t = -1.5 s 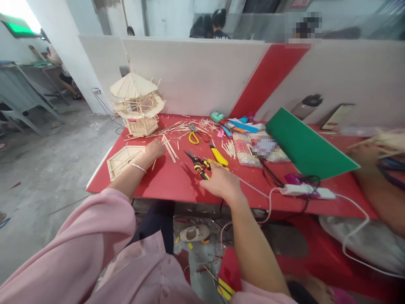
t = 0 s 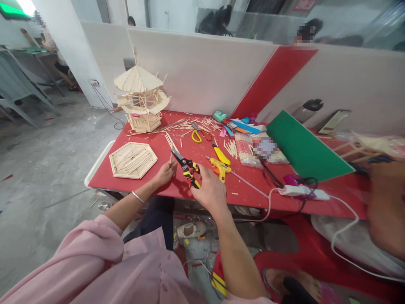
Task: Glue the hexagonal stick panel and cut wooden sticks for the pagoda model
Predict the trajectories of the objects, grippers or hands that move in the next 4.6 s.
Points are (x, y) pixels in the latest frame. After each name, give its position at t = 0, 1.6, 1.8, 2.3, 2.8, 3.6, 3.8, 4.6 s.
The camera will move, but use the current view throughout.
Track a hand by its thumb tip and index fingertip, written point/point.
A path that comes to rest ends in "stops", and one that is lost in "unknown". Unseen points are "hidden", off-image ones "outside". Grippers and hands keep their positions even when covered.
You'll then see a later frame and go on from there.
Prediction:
black and yellow snips: (187, 168) (191, 173) (192, 175) (193, 175) (190, 173) (200, 173) stops
thin wooden stick: (171, 155) hidden (182, 157) (181, 157) (179, 156) (180, 157) (183, 159) (185, 160)
right hand: (194, 184)/(197, 165) (193, 189)/(198, 169) (195, 190)/(199, 169) (195, 191)/(201, 170) (193, 189)/(200, 167) (208, 190)/(208, 166) (207, 191)/(208, 168) (209, 193)/(209, 170)

